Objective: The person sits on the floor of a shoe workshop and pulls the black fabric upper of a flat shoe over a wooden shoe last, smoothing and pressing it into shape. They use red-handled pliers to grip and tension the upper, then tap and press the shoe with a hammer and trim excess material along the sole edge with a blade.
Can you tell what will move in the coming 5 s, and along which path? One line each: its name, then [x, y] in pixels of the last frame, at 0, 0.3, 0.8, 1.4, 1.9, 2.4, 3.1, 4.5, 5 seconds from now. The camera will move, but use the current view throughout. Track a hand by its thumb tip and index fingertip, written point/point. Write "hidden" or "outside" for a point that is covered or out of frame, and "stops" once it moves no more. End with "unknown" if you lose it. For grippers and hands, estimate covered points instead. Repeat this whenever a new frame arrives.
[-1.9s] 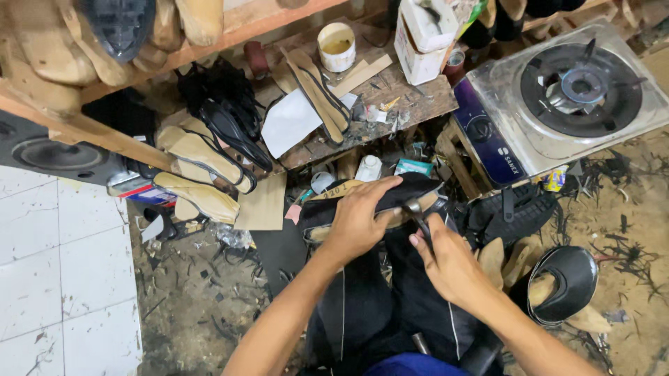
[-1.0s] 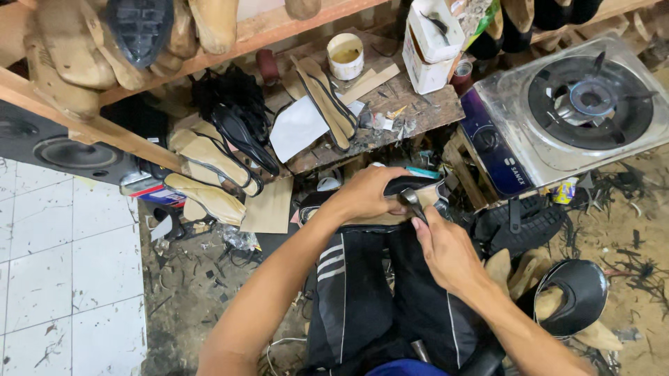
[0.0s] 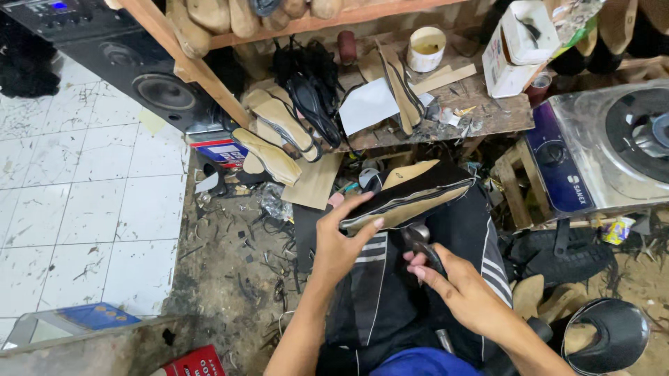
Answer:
black shoe on wooden last: [408, 195] [419, 212] [421, 195] [425, 191] [426, 193] [435, 201] [413, 200] [470, 248] [469, 172]
metal lasting pliers: [422, 248] [429, 265] [413, 238] [405, 235] [422, 246] [410, 326] [410, 326] [410, 326] [470, 276]
left hand: [377, 226]/[367, 199] [390, 254]/[392, 229] [384, 229]/[384, 203] [391, 208]/[393, 188] [391, 228]/[391, 188] [386, 244]/[395, 210] [409, 231]/[410, 210] [430, 193]/[435, 175] [488, 186]/[487, 140]
right hand: [420, 269]/[418, 264] [422, 292]/[420, 281] [404, 252]/[413, 245] [404, 250]/[417, 242] [417, 258]/[428, 252] [447, 260]/[457, 243] [421, 266]/[441, 229] [518, 264]/[473, 261] [395, 318]/[395, 314]

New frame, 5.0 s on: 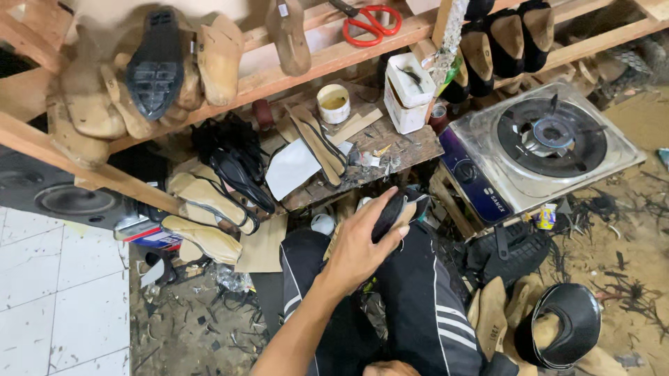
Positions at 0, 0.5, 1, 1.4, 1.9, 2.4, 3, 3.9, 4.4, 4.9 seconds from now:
black shoe on wooden last: [385, 221] [367, 242] [359, 244] [367, 238] [358, 242] [365, 239] [382, 242] [387, 245] [367, 257] [386, 245]
metal lasting pliers: [421, 314] [473, 221] [434, 224] [457, 216] [433, 212] [443, 257] [431, 253] [457, 211] [459, 262] [438, 250]
left hand: [405, 231]/[392, 188] [409, 227]/[410, 195] [410, 236]/[411, 206] [397, 229]/[396, 199] [403, 232]/[403, 202] [404, 236]/[405, 205] [410, 247]/[413, 204] [415, 240]/[413, 209] [421, 255]/[420, 219] [415, 245]/[412, 204]
right hand: [372, 371]/[371, 365] [439, 248]/[457, 237] [423, 228]/[433, 215] [435, 237]/[445, 230] [422, 229]/[429, 218] [446, 272]/[435, 276] [428, 264]/[425, 272] [436, 231]/[449, 222] [457, 291]/[449, 283] [431, 259]/[430, 267]

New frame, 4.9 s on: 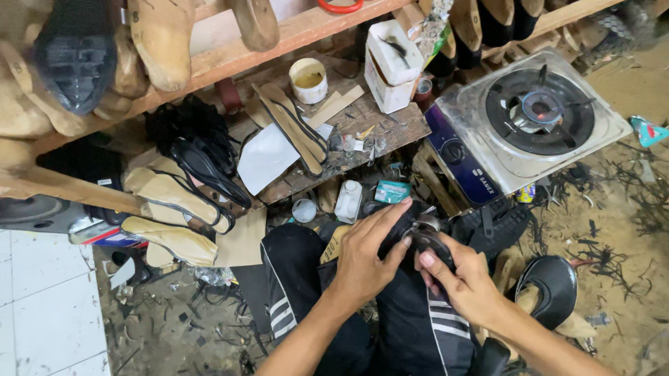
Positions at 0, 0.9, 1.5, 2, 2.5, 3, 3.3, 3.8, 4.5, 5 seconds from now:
black shoe on wooden last: [376, 242] [362, 248] [371, 241] [374, 239] [371, 245] [377, 248] [380, 260] [381, 263] [378, 284] [377, 298]
metal lasting pliers: [431, 242] [431, 238] [412, 238] [415, 237] [412, 238] [418, 233] [417, 247] [418, 248] [369, 375] outside
cobbler's hammer with black handle: [489, 359] [489, 359] [489, 359] [489, 359] [489, 359] [489, 359] [489, 359] [489, 359] [489, 359] [491, 374]
left hand: [406, 240]/[403, 197] [405, 238]/[403, 193] [397, 239]/[396, 189] [388, 230]/[386, 201] [387, 228]/[388, 205] [391, 226]/[395, 209] [393, 228]/[399, 210] [396, 233]/[404, 217] [372, 227]/[386, 209] [378, 261]/[379, 232]
right hand: [423, 253]/[422, 259] [462, 272]/[448, 243] [451, 265]/[443, 247] [448, 262]/[437, 240] [446, 262]/[439, 242] [447, 261]/[440, 241] [433, 265]/[439, 246] [420, 267]/[424, 250] outside [516, 362]/[494, 339]

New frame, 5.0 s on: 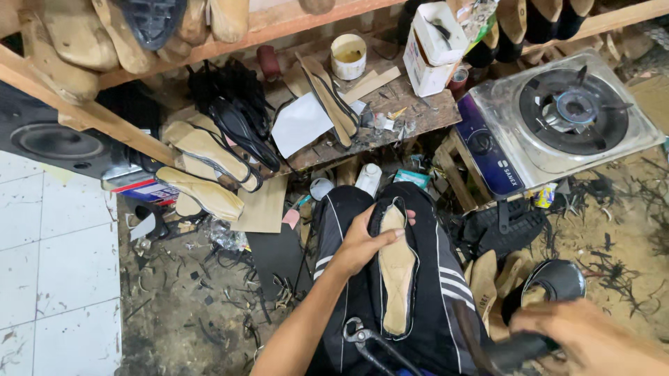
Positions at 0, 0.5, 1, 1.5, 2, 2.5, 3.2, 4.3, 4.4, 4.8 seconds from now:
black shoe on wooden last: [394, 267] [391, 271] [393, 268] [394, 275] [392, 272] [392, 268] [370, 195] [381, 211] [388, 214] [399, 213]
metal lasting pliers: [376, 347] [376, 347] [376, 347] [376, 347] [376, 347] [376, 347] [371, 319] [437, 225] [447, 224] [433, 205]
cobbler's hammer with black handle: [497, 350] [414, 206] [442, 184] [412, 218] [422, 247] outside stops
left hand: [399, 233]/[403, 207] [393, 229]/[389, 205] [399, 231]/[395, 205] [398, 235]/[393, 204] [349, 199]/[397, 199] [394, 233]/[385, 208] [345, 162]/[333, 141] [397, 204]/[386, 162] [401, 214]/[397, 171] [387, 199]/[397, 164]
right hand: [521, 346]/[501, 324] [413, 243]/[427, 231] [422, 218]/[424, 202] [414, 252]/[421, 234] [428, 277]/[432, 257] [466, 350]/[470, 339] [375, 318]/[374, 315] [439, 253]/[423, 231] [436, 252]/[419, 234] [445, 243]/[446, 216]

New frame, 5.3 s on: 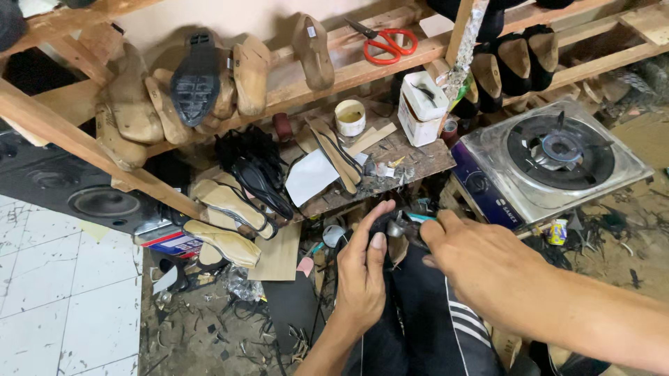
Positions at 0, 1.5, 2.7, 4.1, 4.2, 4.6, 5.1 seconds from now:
black shoe on wooden last: [391, 242] [374, 251] [367, 256] [359, 260] [355, 263] [350, 257] [403, 299]
metal lasting pliers: [408, 230] [391, 261] [378, 284] [370, 312] [363, 314] hidden hidden
cobbler's hammer with black handle: [523, 366] [523, 366] [523, 366] [523, 366] [523, 366] [523, 366] outside
left hand: [377, 233]/[385, 204] [361, 248]/[348, 200] [354, 265]/[347, 229] [345, 290]/[347, 267] [345, 290]/[344, 268] [336, 281]/[337, 253] [384, 225]/[412, 245]
right hand: [440, 267]/[439, 244] [407, 282]/[405, 266] [387, 310]/[396, 299] [365, 340]/[369, 330] [359, 337]/[368, 325] outside outside

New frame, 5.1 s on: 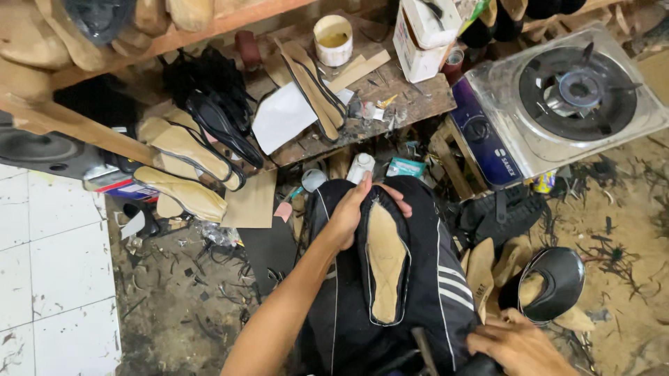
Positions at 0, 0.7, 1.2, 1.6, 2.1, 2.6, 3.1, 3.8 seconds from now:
black shoe on wooden last: [385, 257] [383, 260] [386, 263] [385, 267] [388, 266] [387, 270] [372, 259] [385, 251]
cobbler's hammer with black handle: [468, 366] [424, 243] [452, 230] [438, 222] [464, 265] [415, 229] [417, 353] [417, 353]
left hand: [369, 176]/[398, 199] [357, 173]/[394, 201] [359, 178]/[393, 200] [360, 178]/[394, 205] [361, 177]/[397, 204] [360, 177]/[395, 198] [358, 228]/[356, 201] [399, 271]/[370, 199]
right hand: [479, 368]/[472, 342] [427, 269]/[433, 251] [418, 240]/[426, 235] [429, 256]/[436, 241] [439, 270]/[448, 255] [420, 253]/[441, 247] [475, 296]/[484, 265] [391, 256]/[399, 205]

